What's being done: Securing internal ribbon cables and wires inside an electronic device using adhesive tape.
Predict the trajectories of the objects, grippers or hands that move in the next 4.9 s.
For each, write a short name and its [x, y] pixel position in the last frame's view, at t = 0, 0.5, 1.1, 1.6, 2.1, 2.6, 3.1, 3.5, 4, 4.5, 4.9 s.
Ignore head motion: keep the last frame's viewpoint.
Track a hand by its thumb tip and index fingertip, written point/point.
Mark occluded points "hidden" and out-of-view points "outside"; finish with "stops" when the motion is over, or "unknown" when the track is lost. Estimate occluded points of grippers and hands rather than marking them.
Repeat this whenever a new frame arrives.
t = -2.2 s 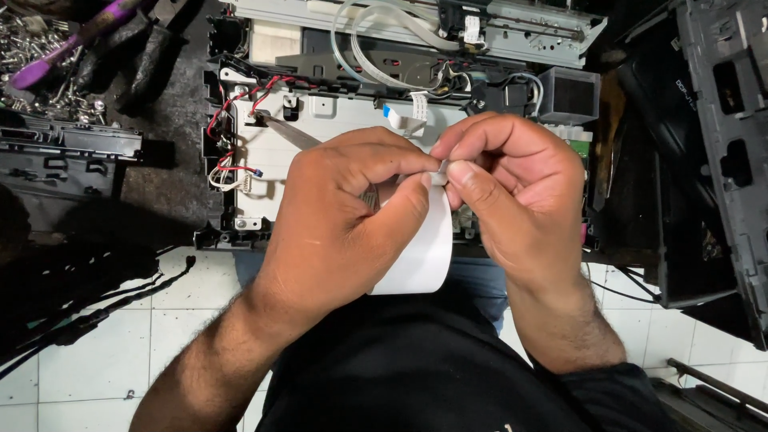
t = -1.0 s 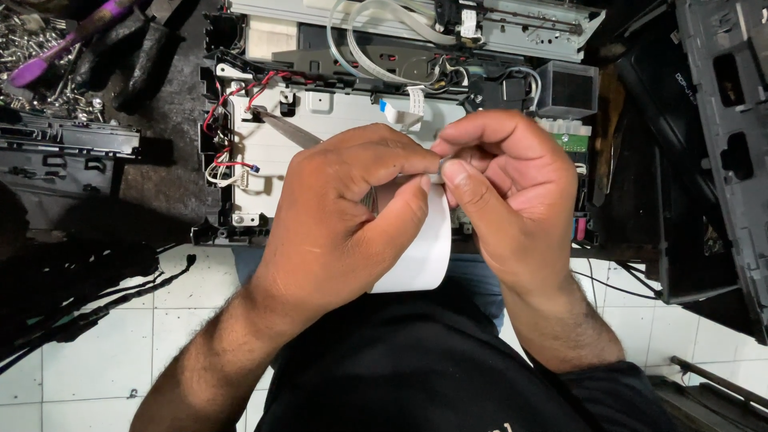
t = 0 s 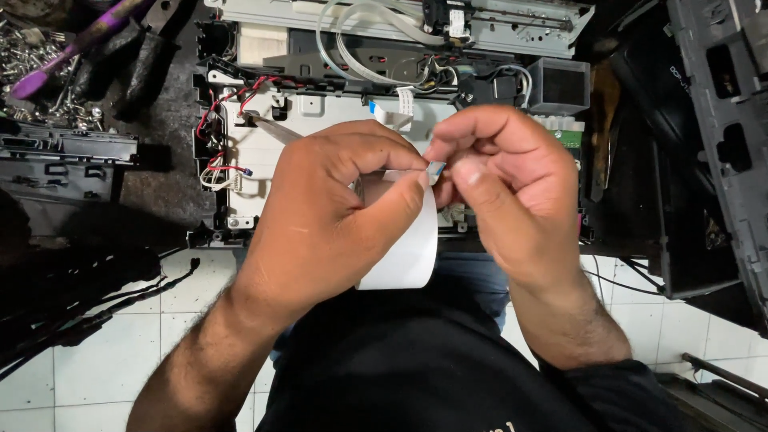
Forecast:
white adhesive tape roll: [398, 233] [398, 231] [393, 241] [396, 215] [402, 217] [353, 192] [319, 201] [303, 207] [331, 203] [294, 215] [303, 219]
small blue plastic tab: [436, 169] [435, 169] [440, 179] hidden hidden hidden hidden hidden hidden hidden [224, 246]
left hand: [424, 176]/[441, 190] [427, 172]/[436, 184] [434, 191]/[437, 193] [422, 258]/[384, 153] [424, 258]/[402, 161] [376, 242]/[344, 147] [342, 252]/[294, 173] [327, 239]/[270, 167] [317, 270]/[292, 222] [216, 278]/[200, 244] [225, 257]/[219, 239]
right hand: [457, 163]/[441, 136] [459, 162]/[448, 153] [444, 175]/[451, 186] [454, 166]/[458, 177] [446, 185]/[454, 181] [405, 136]/[414, 150] [363, 177]/[371, 180] [408, 213]/[409, 169] [355, 259]/[363, 194] [337, 251]/[304, 243] [349, 249]/[323, 251]

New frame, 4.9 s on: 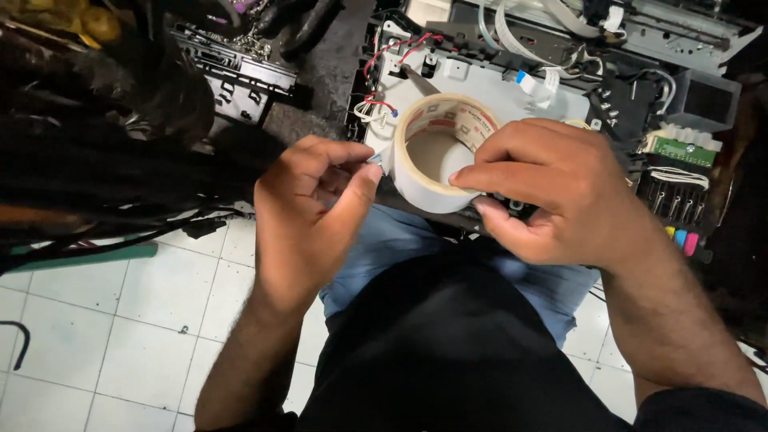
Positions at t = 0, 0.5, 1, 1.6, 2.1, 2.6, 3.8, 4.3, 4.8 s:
white adhesive tape roll: [445, 152] [451, 153] [449, 150] [451, 152] [479, 156] [484, 151] [481, 167] stops
black-handled scissors: [420, 82] [420, 82] [503, 168] [537, 165] [660, 272] [525, 291] [493, 327] [508, 328] [487, 326]
small blue plastic tab: [376, 157] [375, 156] [376, 156] [418, 188] [448, 211] [443, 217] [453, 226] [461, 235] [457, 234]
left hand: [376, 166]/[372, 152] [369, 158]/[373, 169] [370, 161]/[375, 167] [389, 165]/[389, 161] [438, 207]/[442, 201] [443, 218]/[441, 218] [447, 222]/[444, 238] [456, 230]/[455, 244] [450, 231]/[451, 245]
right hand: [480, 189]/[461, 181] [539, 183]/[558, 148] [510, 197]/[522, 152] [556, 212]/[576, 177] [643, 333]/[606, 285] [516, 350]/[496, 310] [505, 403]/[475, 346] [534, 383]/[482, 350] [486, 372]/[468, 339]

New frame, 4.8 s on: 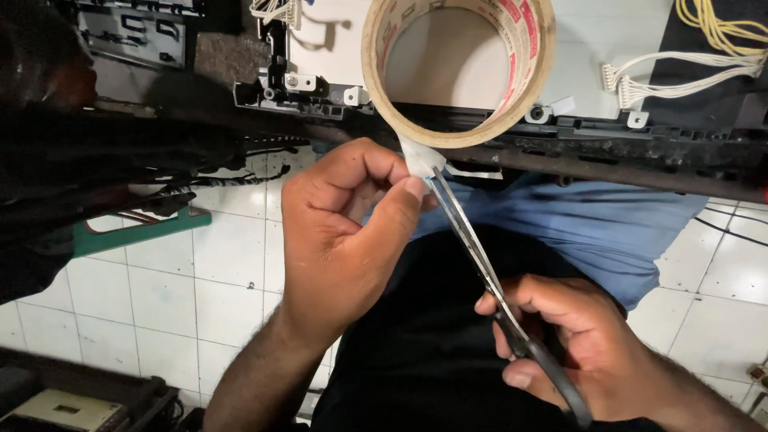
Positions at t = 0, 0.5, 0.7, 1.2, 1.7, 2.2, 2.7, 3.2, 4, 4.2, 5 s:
black-handled scissors: [502, 304] [493, 295] [492, 291] [569, 294] [568, 291] [596, 286] [650, 286] [583, 288] [546, 294] [541, 295] [536, 283]
small blue plastic tab: [428, 182] [432, 186] [432, 187] [460, 184] [497, 182] [462, 174] [520, 174] [517, 174] stops
left hand: [418, 179]/[419, 201] [423, 181]/[421, 206] [423, 181]/[420, 207] [447, 184]/[443, 200] [489, 173]/[488, 191] [450, 179]/[450, 178] [533, 212]/[483, 173] [505, 172]/[500, 194] [507, 174]/[494, 181] [512, 172]/[499, 186] [506, 174]/[493, 200]
right hand: [503, 364]/[482, 317] [483, 347]/[471, 306] [480, 345]/[472, 304] [632, 417]/[537, 307] [628, 387]/[539, 290] [633, 363]/[573, 287] [688, 377]/[620, 286] [656, 370]/[552, 309] [554, 380]/[527, 326] [542, 372]/[523, 322] [535, 349]/[522, 312]

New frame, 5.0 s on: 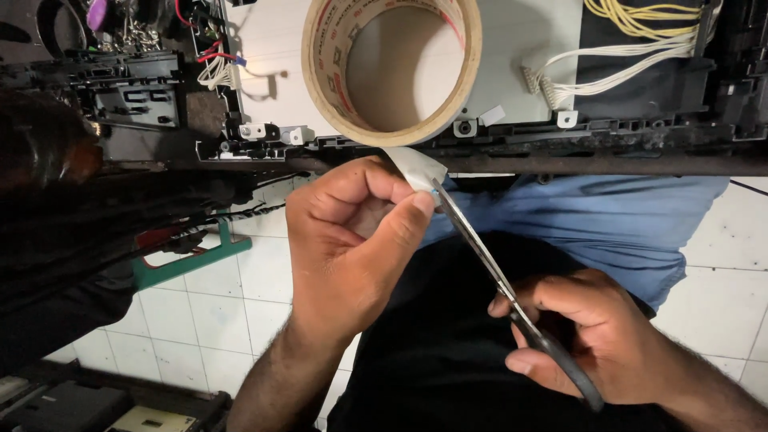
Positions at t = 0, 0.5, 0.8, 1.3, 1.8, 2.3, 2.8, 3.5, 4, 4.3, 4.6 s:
black-handled scissors: [505, 288] [505, 288] [505, 287] [504, 286] [503, 285] [503, 284] [564, 281] [490, 267] [466, 257] [443, 256] [418, 244]
small blue plastic tab: [434, 196] [436, 195] [435, 195] [435, 195] [434, 196] [431, 193] [394, 198] [345, 204] [342, 205] stops
left hand: [424, 192]/[415, 218] [426, 191]/[417, 217] [424, 192]/[415, 213] [424, 190]/[418, 215] [422, 192]/[417, 218] [423, 192]/[417, 213] [387, 198]/[386, 209] [327, 203]/[342, 220] [328, 206]/[343, 223] stops
right hand: [506, 356]/[494, 319] [507, 354]/[495, 315] [504, 352]/[494, 312] [501, 349]/[495, 315] [499, 350]/[493, 315] [499, 354]/[492, 311] [580, 384]/[530, 309] [519, 351]/[477, 282] [495, 340]/[457, 277] [476, 341]/[440, 275] [450, 332]/[419, 268]

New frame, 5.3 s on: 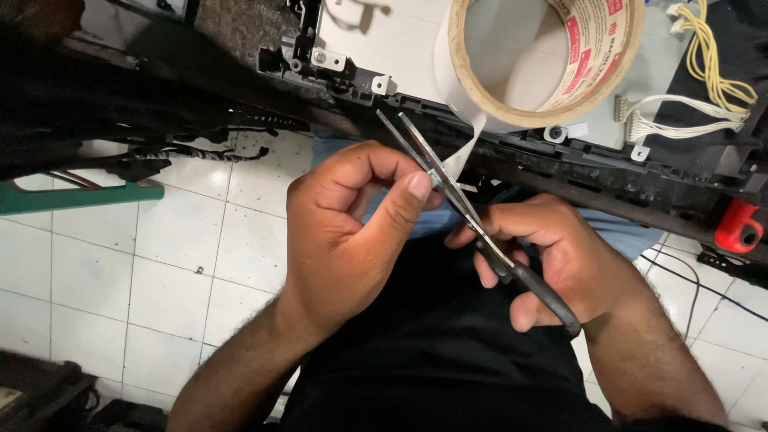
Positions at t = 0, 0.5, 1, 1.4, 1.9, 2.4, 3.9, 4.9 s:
black-handled scissors: [475, 226] [498, 255] [526, 262] [532, 257] [492, 232] [461, 213] [448, 208] [443, 204]
small blue plastic tab: [433, 178] [422, 171] [421, 171] [424, 168] [428, 170] [425, 172] [416, 173] [413, 171]
left hand: [425, 174]/[425, 194] [414, 163]/[410, 191] [417, 165]/[414, 190] [417, 161]/[413, 190] [419, 163]/[419, 189] [417, 168]/[414, 187] [410, 169]/[404, 189] [408, 165]/[406, 185]
right hand: [527, 319]/[453, 252] [557, 343]/[466, 263] [608, 352]/[506, 264] [610, 334]/[517, 255] [562, 324]/[470, 256] [525, 302]/[436, 240] [489, 294]/[429, 237] [482, 291]/[433, 239]

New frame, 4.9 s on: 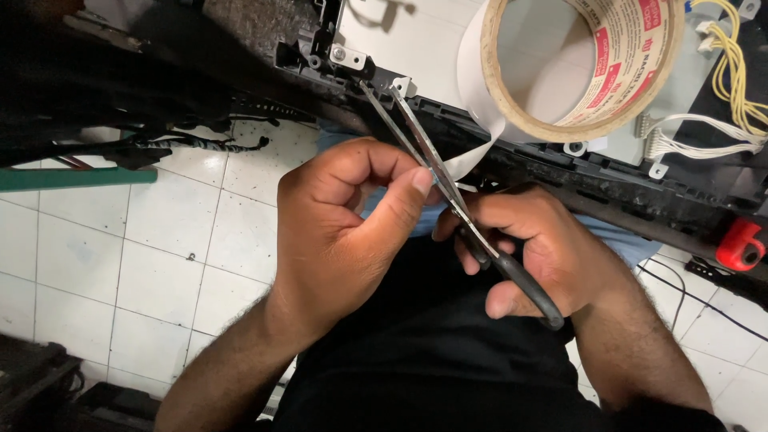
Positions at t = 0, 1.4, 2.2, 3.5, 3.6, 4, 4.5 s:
black-handled scissors: [458, 210] [459, 211] [501, 262] [744, 354] outside outside outside
small blue plastic tab: [432, 175] [427, 175] [409, 249] hidden hidden hidden hidden
left hand: [427, 169]/[423, 189] [423, 171]/[420, 187] [396, 244]/[398, 254] [452, 163]/[427, 219] [472, 152]/[476, 198] [400, 160]/[434, 169] [570, 193]/[541, 143]
right hand: [499, 303]/[443, 244] [464, 292]/[451, 244] [620, 382]/[463, 302] outside/[603, 319] outside/[626, 324] outside/[722, 320] outside

